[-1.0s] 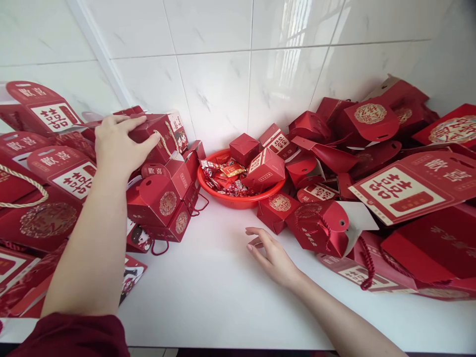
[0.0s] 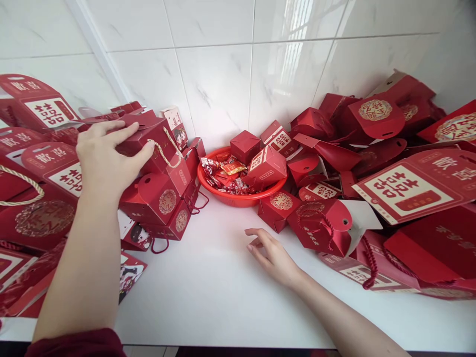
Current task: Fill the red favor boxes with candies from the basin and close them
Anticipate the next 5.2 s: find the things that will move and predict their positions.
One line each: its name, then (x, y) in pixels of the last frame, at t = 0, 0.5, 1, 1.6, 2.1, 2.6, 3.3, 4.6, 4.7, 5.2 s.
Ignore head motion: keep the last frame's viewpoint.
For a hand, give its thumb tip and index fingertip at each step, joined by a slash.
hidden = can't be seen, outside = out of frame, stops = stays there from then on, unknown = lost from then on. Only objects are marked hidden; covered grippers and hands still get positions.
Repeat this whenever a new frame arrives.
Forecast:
red favor box with cream rope handle: (147, 147) (156, 155) (149, 151) stops
red favor box with window: (329, 154) (329, 154) (329, 154) (329, 154) (329, 154) (316, 136) (227, 239) (234, 223) (235, 221) (226, 222)
left hand: (156, 141)/(139, 125) (167, 151)/(155, 137) (151, 141)/(156, 137) (242, 240)/(250, 225) (243, 241)/(248, 221) unknown
right hand: (252, 246)/(247, 237) (252, 247)/(246, 238) (251, 250)/(244, 240) (282, 247)/(270, 238) (362, 147)/(352, 150) (325, 143)/(325, 130) (240, 225)/(218, 202) (254, 203)/(240, 211) (254, 200)/(243, 205) (247, 194)/(240, 198)

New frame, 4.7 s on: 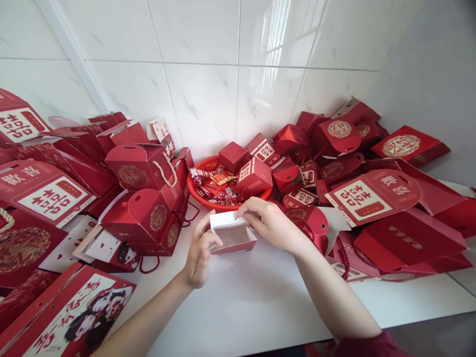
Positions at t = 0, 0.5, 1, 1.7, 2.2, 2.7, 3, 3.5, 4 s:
red favor box with window: (232, 235) (223, 236) (212, 229) (209, 223) (203, 222) (209, 219) stops
red snack packet with cartoon print: hidden hidden hidden hidden (214, 180) (213, 174) (212, 176) (208, 194) (203, 194)
left hand: (206, 248)/(220, 245) (224, 216)/(212, 228) (197, 231)/(217, 214) (193, 234)/(222, 206) (193, 225)/(218, 200) (213, 192)/(213, 188) (196, 182)/(200, 191) (194, 190)/(179, 207) (201, 191)/(197, 200)
right hand: (248, 213)/(238, 220) (241, 208)/(235, 212) (230, 193)/(228, 196) (213, 195)/(211, 191) (223, 180)/(222, 179) (230, 175)/(230, 183) (205, 197)/(206, 189) (216, 188)/(212, 193) (212, 196)/(210, 189)

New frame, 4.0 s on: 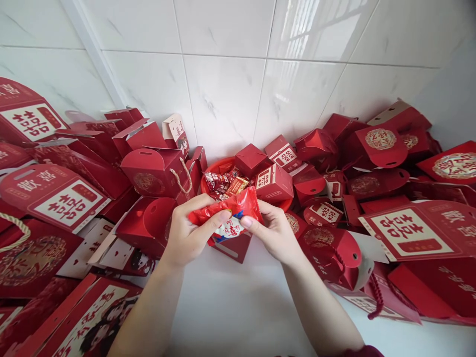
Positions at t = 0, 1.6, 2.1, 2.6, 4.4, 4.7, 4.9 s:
red favor box with window: (237, 248) (237, 247) (239, 244) (236, 243) (235, 236) stops
red snack packet with cartoon print: (229, 215) (225, 228) hidden hidden hidden hidden hidden
left hand: (228, 212)/(222, 220) (233, 249)/(236, 214) (225, 246)/(234, 223) (230, 243)/(232, 224) unknown
right hand: (241, 221)/(237, 209) (229, 232)/(234, 236) unknown

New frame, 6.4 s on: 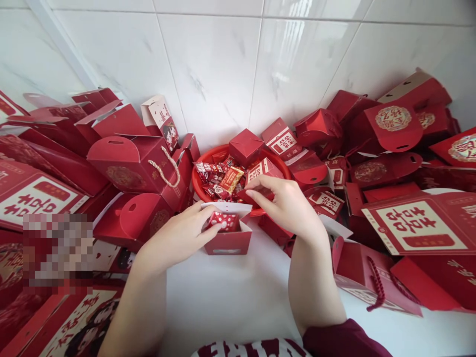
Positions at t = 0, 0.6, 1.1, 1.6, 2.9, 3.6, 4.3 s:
red favor box with window: (229, 246) (229, 251) (229, 243) (230, 246) (227, 240) (226, 239) (229, 232)
right hand: (250, 193)/(246, 197) (250, 189)/(244, 197) (233, 203)/(235, 197) (232, 204)/(234, 200) (241, 217)/(239, 208) (243, 232)/(229, 200) (236, 225)/(227, 228)

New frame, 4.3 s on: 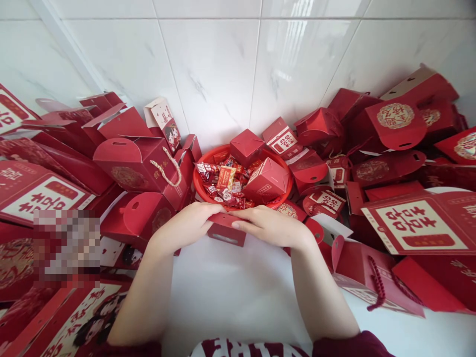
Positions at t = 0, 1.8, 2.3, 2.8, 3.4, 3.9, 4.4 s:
red favor box with window: (227, 229) (203, 109) (187, 117) (174, 124) (180, 120) stops
double-happiness favor box with rounded flaps: (420, 225) (420, 225) (420, 225) (420, 225) (420, 225) (420, 225) (450, 217)
left hand: (213, 219)/(230, 219) (275, 280)/(276, 278) (271, 279)/(272, 278) (272, 278)/(271, 280) (275, 271)/(276, 274) (276, 270)/(276, 274) (261, 242)/(261, 245)
right hand: (235, 222)/(226, 226) (201, 132)/(217, 123) unknown

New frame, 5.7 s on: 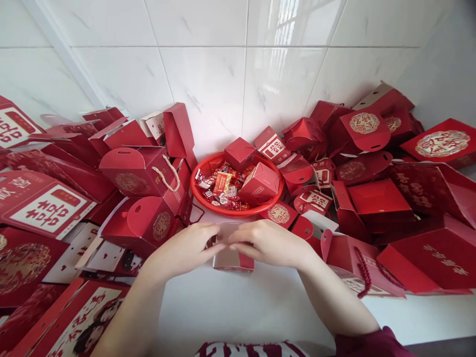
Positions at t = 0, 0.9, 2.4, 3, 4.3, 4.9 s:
double-happiness favor box with rounded flaps: (233, 248) (231, 249) (232, 259) (235, 243) (230, 236) (230, 238)
left hand: (222, 242)/(219, 247) (218, 246)/(224, 245) (233, 291)/(217, 236) (236, 262)/(220, 217) (230, 253)/(217, 214) (229, 254)/(217, 216)
right hand: (236, 245)/(239, 250) (253, 254)/(247, 260) (240, 300)/(232, 233) (237, 262)/(235, 223) (209, 205)/(219, 211) (225, 193)/(224, 190)

